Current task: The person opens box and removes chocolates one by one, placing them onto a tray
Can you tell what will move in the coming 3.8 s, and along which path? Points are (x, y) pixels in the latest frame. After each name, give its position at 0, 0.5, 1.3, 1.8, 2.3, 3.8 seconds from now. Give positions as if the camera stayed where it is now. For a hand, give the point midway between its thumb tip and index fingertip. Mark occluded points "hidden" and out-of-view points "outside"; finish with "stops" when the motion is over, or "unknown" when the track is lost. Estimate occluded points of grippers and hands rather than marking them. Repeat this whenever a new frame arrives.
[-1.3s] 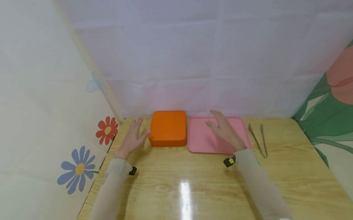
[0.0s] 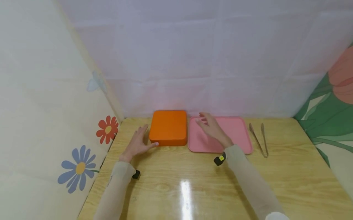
right hand: (192, 116) (187, 117) (180, 122) (178, 123) (178, 124) (179, 128)

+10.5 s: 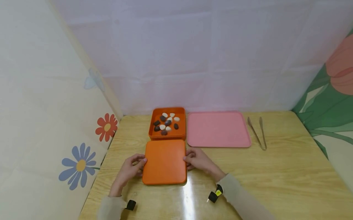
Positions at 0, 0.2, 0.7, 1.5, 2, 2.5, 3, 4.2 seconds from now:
left hand: (140, 158) (141, 159) (141, 159) (141, 159) (141, 159) (141, 158) (142, 151) (152, 143)
right hand: (178, 158) (177, 159) (176, 159) (176, 157) (175, 159) (175, 157) (179, 154) (201, 136)

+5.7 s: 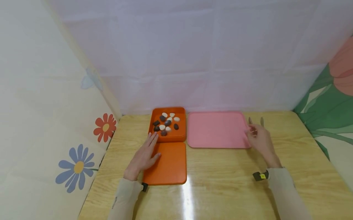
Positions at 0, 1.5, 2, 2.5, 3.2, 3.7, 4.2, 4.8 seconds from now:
metal tongs: (258, 126) (259, 133) (259, 132) (250, 122) (225, 115) (213, 116) (205, 116) (197, 118)
right hand: (242, 128) (254, 135) (259, 134) (246, 124) (223, 117) (211, 118) (203, 118) (195, 121)

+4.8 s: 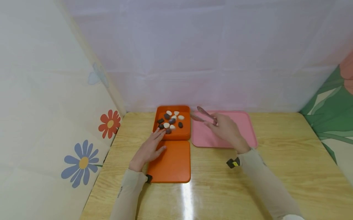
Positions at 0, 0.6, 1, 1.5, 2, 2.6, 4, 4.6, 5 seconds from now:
metal tongs: (205, 117) (195, 121) (188, 124) (183, 127) (181, 128) (179, 130) (179, 129) (181, 127) (183, 123)
dark brown chocolate piece: (168, 131) (168, 131) (168, 131) (168, 131) (168, 131) (168, 131) (169, 130) (171, 128) (172, 123)
right hand: (201, 120) (191, 125) (186, 131) (181, 131) (178, 131) (174, 134) (175, 133) (178, 130) (179, 127)

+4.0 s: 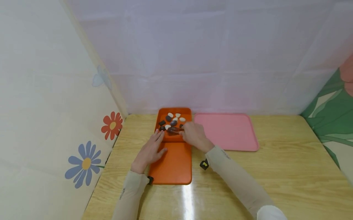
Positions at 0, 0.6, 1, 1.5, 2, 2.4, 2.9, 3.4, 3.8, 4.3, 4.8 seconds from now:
metal tongs: (180, 131) (183, 129) (184, 125) (188, 123) (195, 120) (202, 117) (206, 116) (208, 119) (209, 121) stops
dark brown chocolate piece: (170, 132) (172, 129) (174, 125) (177, 122) (185, 119) (192, 115) (196, 114) (198, 117) (199, 119) stops
right hand: (176, 135) (180, 132) (181, 129) (186, 126) (191, 124) (197, 121) (202, 119) (204, 123) stops

